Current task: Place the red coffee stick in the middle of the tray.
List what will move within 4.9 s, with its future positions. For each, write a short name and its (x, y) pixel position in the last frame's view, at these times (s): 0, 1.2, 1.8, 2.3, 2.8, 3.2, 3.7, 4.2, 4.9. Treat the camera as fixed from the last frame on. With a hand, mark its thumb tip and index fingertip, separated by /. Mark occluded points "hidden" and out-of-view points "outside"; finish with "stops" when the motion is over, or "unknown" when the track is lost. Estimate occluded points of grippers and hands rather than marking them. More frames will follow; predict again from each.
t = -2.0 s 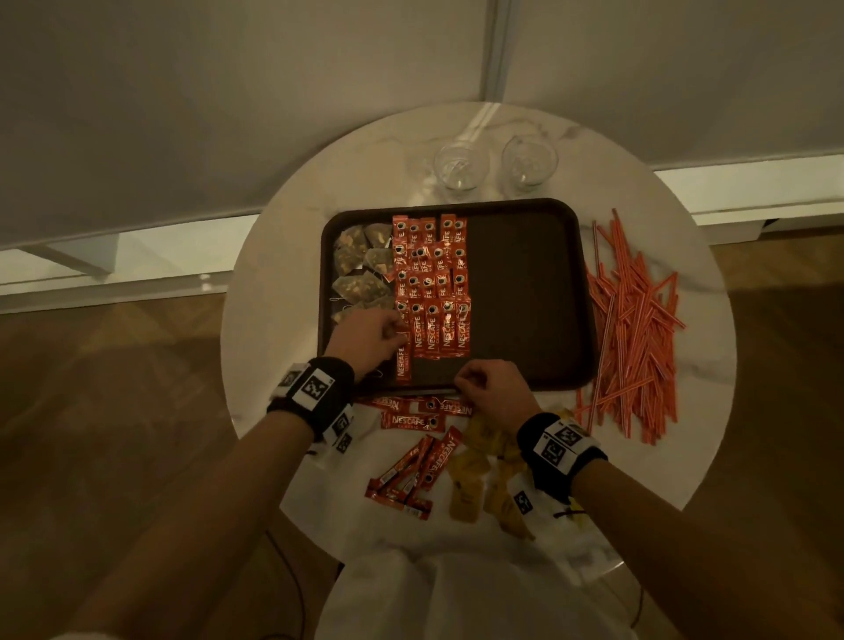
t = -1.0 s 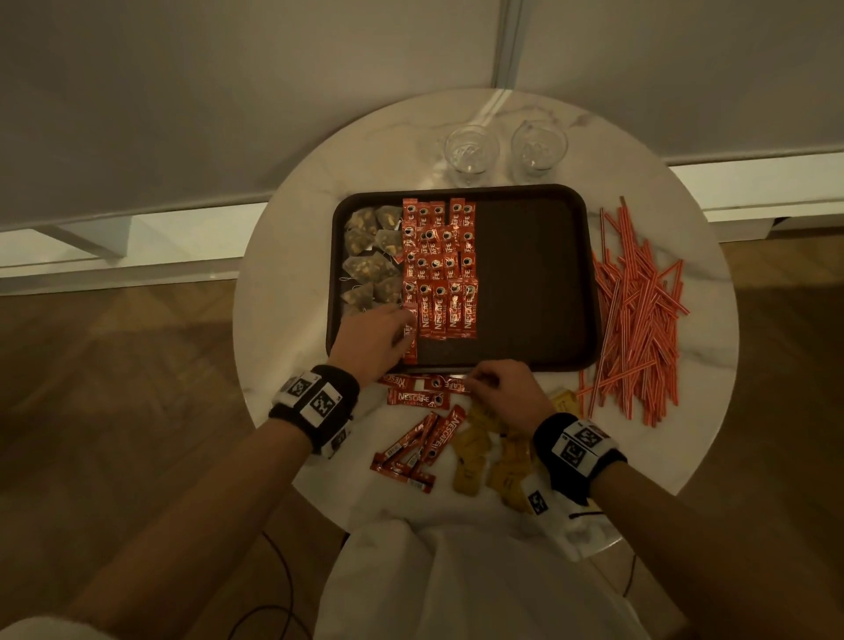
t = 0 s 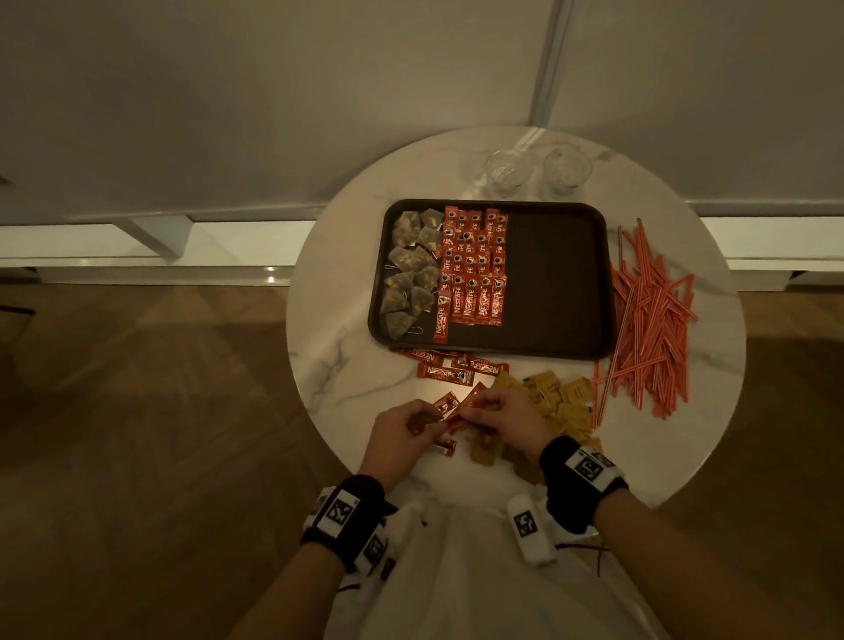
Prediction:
red coffee stick: (456, 414) (467, 401) (464, 351) (462, 324) (456, 323) stops
left hand: (444, 426)/(443, 422) (466, 417)/(458, 406) (446, 376)/(457, 389) (398, 347)/(407, 379) (392, 350)/(399, 385) (393, 350)/(399, 384) (443, 347)/(447, 334) (437, 418)/(434, 409) (443, 386)/(448, 392)
right hand: (463, 413)/(461, 412) (477, 390)/(474, 390) (473, 358)/(469, 362) (463, 322)/(466, 327) (457, 321)/(460, 330) (456, 319)/(464, 327) (463, 362)/(452, 351) (477, 405)/(469, 390) (449, 399)/(463, 393)

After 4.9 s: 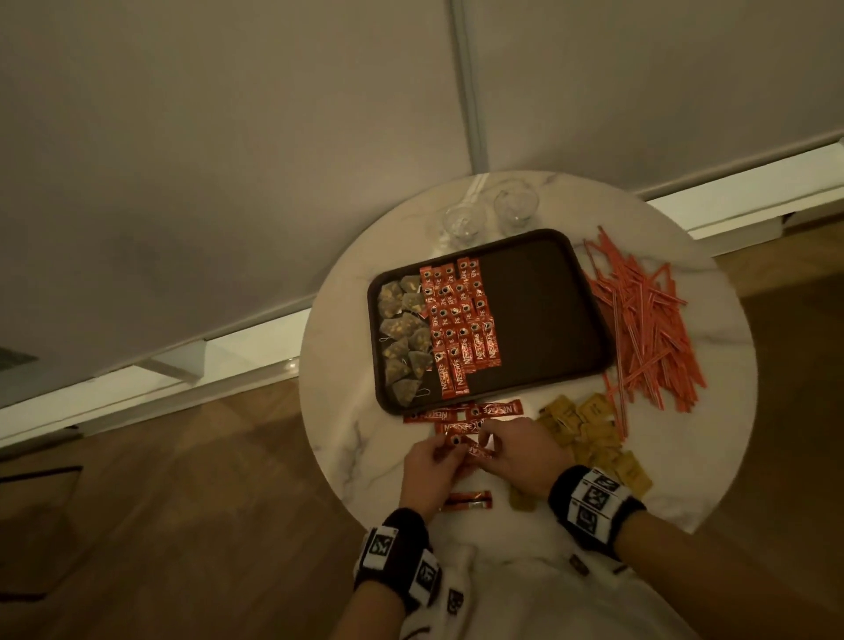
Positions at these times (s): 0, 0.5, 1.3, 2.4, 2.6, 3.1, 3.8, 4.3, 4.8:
red coffee stick: (475, 450) (505, 460) (501, 437) (498, 400) (482, 381) (475, 363) (468, 363) stops
red coffee stick: (455, 451) (467, 465) (476, 434) (449, 407) (448, 405) (448, 404) (446, 403) (446, 393) (454, 386)
left hand: (459, 443)/(467, 447) (453, 457)/(455, 447) (481, 455)/(478, 457) (454, 410)/(438, 387) (456, 412)/(449, 397) (446, 400)/(447, 394) (445, 397)/(446, 396) (444, 389)/(445, 387) (452, 381)/(453, 378)
right hand: (469, 455)/(481, 444) (510, 460)/(511, 461) (505, 435)/(507, 437) (504, 399)/(504, 399) (486, 381)/(487, 377) (482, 362)/(483, 359) (473, 359)/(475, 363) (508, 340)/(519, 337) (498, 341)/(504, 337)

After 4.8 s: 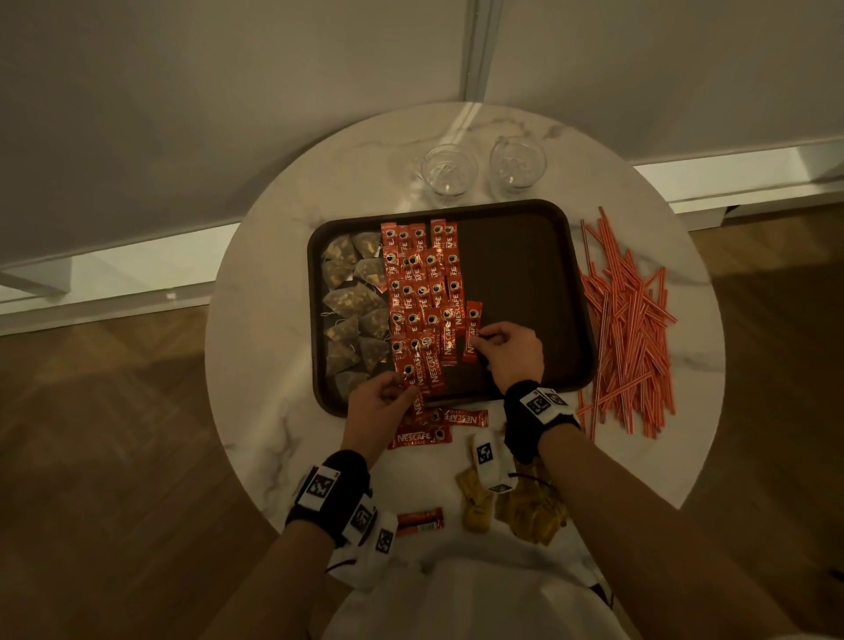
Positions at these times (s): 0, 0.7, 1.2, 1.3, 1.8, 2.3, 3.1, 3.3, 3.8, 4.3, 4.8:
red coffee stick: (413, 388) (433, 379) (431, 390) (430, 390) (434, 381) (452, 378) (449, 361) (450, 360) (448, 351) stops
left hand: (413, 386)/(414, 381) (430, 381)/(429, 379) (428, 387)/(429, 382) (428, 386)/(429, 382) (430, 373)/(431, 373) (449, 373)/(448, 371) (425, 417)/(431, 375) (424, 416)/(430, 371) (420, 406)/(428, 364) (395, 423)/(401, 380) (393, 421)/(402, 395)
right hand: (470, 336)/(478, 334) (471, 330)/(486, 320) (461, 323)/(472, 323) (463, 319)/(472, 324) (470, 309)/(472, 316) (459, 374)/(457, 369) (458, 366)/(458, 363) (462, 413)/(448, 386) (452, 408)/(443, 366) (463, 415)/(453, 385) (428, 507)/(423, 485)

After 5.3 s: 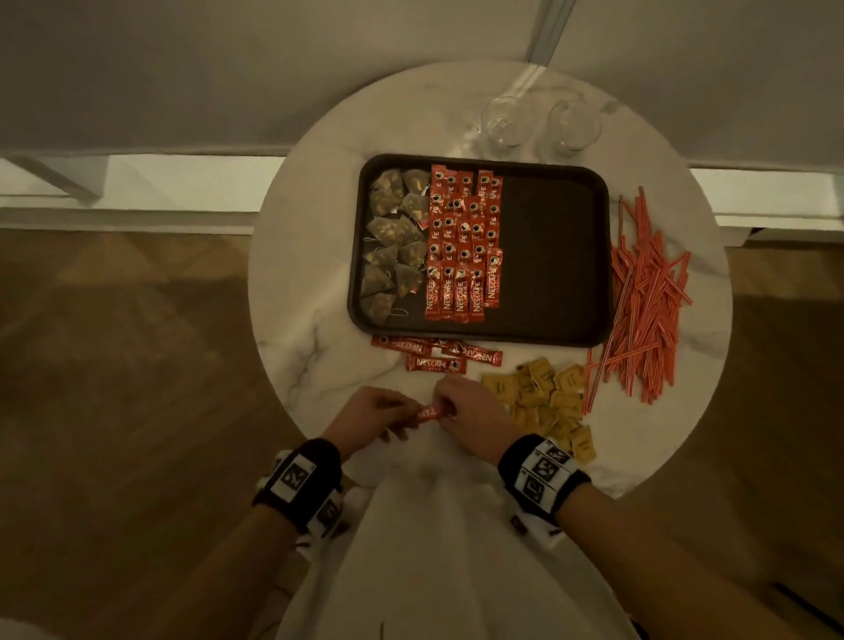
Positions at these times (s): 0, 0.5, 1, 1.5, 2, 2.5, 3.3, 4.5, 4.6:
red coffee stick: (427, 413) (430, 420) (456, 421) (478, 420) (505, 337) (493, 300) stops
red coffee stick: (406, 344) (406, 344) (406, 344) (406, 344) (406, 344) (403, 346) (396, 359) (420, 315) (428, 300)
red coffee stick: (475, 352) (475, 352) (475, 352) (475, 352) (475, 352) (475, 352) (464, 354) (474, 335) (474, 331)
left hand: (413, 404)/(420, 411) (415, 394)/(419, 389) (418, 378)/(423, 377) (391, 397)/(406, 404) (403, 348)/(415, 355) (398, 346)/(402, 365) (406, 359)/(406, 382) (408, 299)/(411, 284) (422, 285)/(425, 275)
right hand: (440, 415)/(439, 412) (438, 444)/(440, 425) (459, 426)/(458, 419) (477, 421)/(476, 426) (511, 342)/(503, 344) (496, 305)/(500, 304) (460, 363)/(454, 354) (479, 330)/(481, 334) (478, 325)/(480, 329)

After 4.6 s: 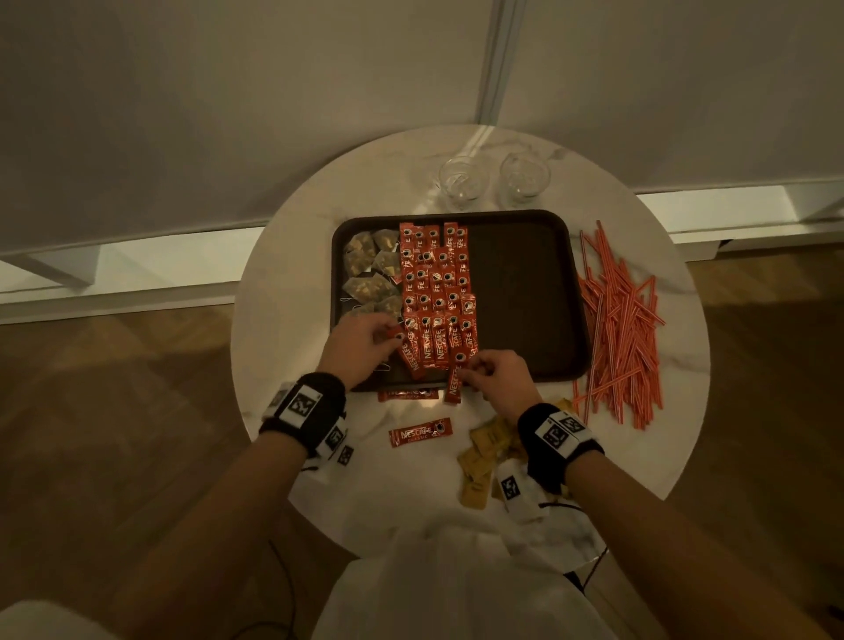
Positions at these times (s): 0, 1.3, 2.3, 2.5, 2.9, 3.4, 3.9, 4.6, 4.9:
red coffee stick: (421, 431) (421, 431) (414, 431) (415, 436) (433, 449) (439, 484) (438, 446) (464, 356) (453, 345)
red coffee stick: (456, 377) (435, 354) stops
red coffee stick: (407, 395) (407, 395) (407, 395) (407, 395) (410, 397) (390, 446) (390, 446) (404, 439) (402, 441)
left hand: (399, 339)/(401, 328) (421, 342)/(421, 316) (405, 419)/(410, 401) (403, 421)/(407, 396) (404, 421)/(407, 390) (436, 481)/(438, 475) (432, 467)/(437, 483) (407, 455)/(402, 431) (397, 456)/(395, 431)
right hand: (459, 372)/(462, 375) (437, 342)/(444, 344) (426, 425)/(428, 414) (424, 431)/(430, 417) (442, 462)/(449, 463) (441, 482)/(445, 488) (454, 430)/(452, 432) (469, 340)/(473, 338) (455, 331)/(460, 330)

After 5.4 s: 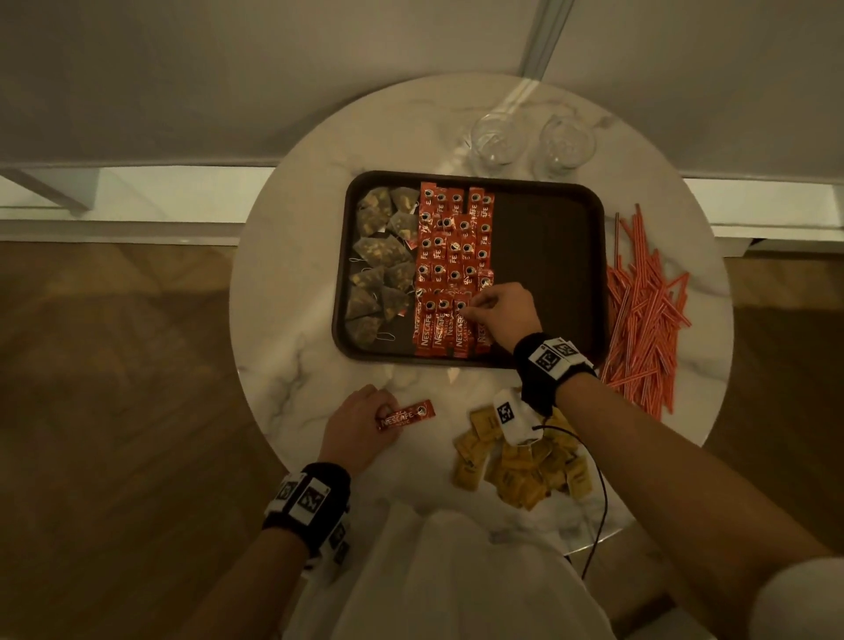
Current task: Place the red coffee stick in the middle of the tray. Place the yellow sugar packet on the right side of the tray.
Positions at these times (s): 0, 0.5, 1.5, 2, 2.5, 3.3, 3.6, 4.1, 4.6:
red coffee stick: (406, 416) (408, 415) (456, 385) (464, 402) (465, 387) (475, 329) stops
left hand: (398, 427)/(394, 414) (402, 428)/(395, 415) (453, 395)/(446, 379) (459, 422)/(459, 419) (464, 403)/(463, 393) (440, 409)/(422, 447) (440, 406)/(421, 446) (437, 410)/(421, 447) (539, 517)/(556, 448)
right hand: (463, 310)/(469, 311) (471, 299)/(475, 311) (480, 377)/(475, 381) (472, 384)/(468, 384) (477, 387)/(471, 388) (476, 320)/(481, 324) (483, 312)/(489, 324) (583, 429)/(578, 473) (575, 486)/(576, 506)

